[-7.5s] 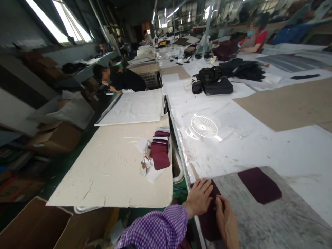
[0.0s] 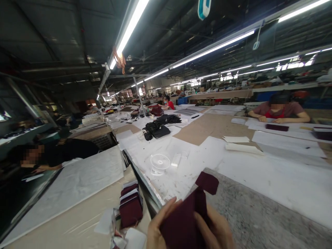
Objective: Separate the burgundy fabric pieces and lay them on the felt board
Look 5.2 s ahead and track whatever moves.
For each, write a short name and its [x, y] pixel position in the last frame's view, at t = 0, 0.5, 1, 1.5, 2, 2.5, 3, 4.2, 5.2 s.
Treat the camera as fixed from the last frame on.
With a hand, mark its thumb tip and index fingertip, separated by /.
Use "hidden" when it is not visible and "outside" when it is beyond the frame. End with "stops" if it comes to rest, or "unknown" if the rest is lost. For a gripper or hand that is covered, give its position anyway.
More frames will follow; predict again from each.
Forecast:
stack of burgundy fabric pieces: [184, 223] [179, 210] [177, 217] [176, 219] [179, 223] [171, 214] [174, 215] [164, 206] [171, 217]
left hand: [171, 210]/[173, 199] [170, 198]/[172, 190] [168, 207]/[170, 196] [167, 210]/[168, 198] [168, 208]/[171, 202] [166, 205]/[169, 202] [165, 203]/[170, 200] [150, 195]/[161, 192] [164, 209]/[168, 199]
right hand: [194, 206]/[189, 203] [194, 202]/[193, 184] [192, 198]/[189, 185] [187, 201]/[194, 212] [183, 200]/[191, 207] [180, 199]/[181, 191] [177, 208]/[179, 207] [189, 210]/[191, 212] [173, 201]/[173, 198]

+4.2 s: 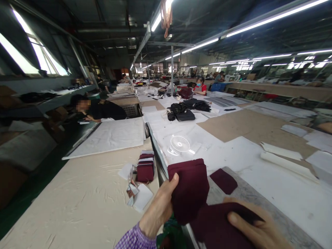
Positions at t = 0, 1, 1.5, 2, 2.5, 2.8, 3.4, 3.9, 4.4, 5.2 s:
stack of burgundy fabric pieces: [189, 188] [196, 201] [188, 198] [187, 200] [184, 196] [183, 195] [164, 200] [159, 198] [188, 196] [194, 201]
burgundy fabric piece: hidden hidden hidden hidden hidden hidden [213, 209] [212, 188] stops
left hand: [177, 172]/[186, 173] [193, 192]/[195, 184] [185, 189]/[187, 183] [183, 192]/[186, 185] [172, 178]/[185, 180] [174, 177]/[184, 180] [164, 186]/[165, 186] [163, 185]/[163, 189] [193, 193]/[196, 194] [194, 193]/[198, 194]
right hand: [222, 206]/[219, 207] [201, 188]/[197, 184] [208, 190]/[208, 182] [199, 195]/[195, 190] [198, 196]/[195, 194] [197, 197]/[193, 195] [217, 196]/[217, 199] [214, 179]/[216, 184] [211, 179]/[213, 182] [211, 179]/[212, 181]

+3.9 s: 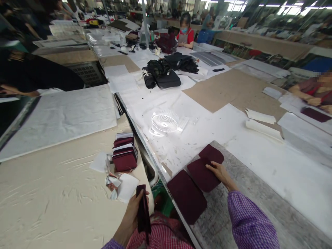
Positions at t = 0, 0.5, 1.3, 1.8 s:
stack of burgundy fabric pieces: [143, 210] [179, 195] [185, 194] [188, 194]
left hand: [146, 191]/[148, 194] [185, 190]/[188, 190] [185, 185]/[189, 183] [185, 184]/[190, 182]
right hand: [206, 165]/[207, 168] [203, 163]/[204, 165] [202, 162]/[203, 163] [203, 162]/[206, 160]

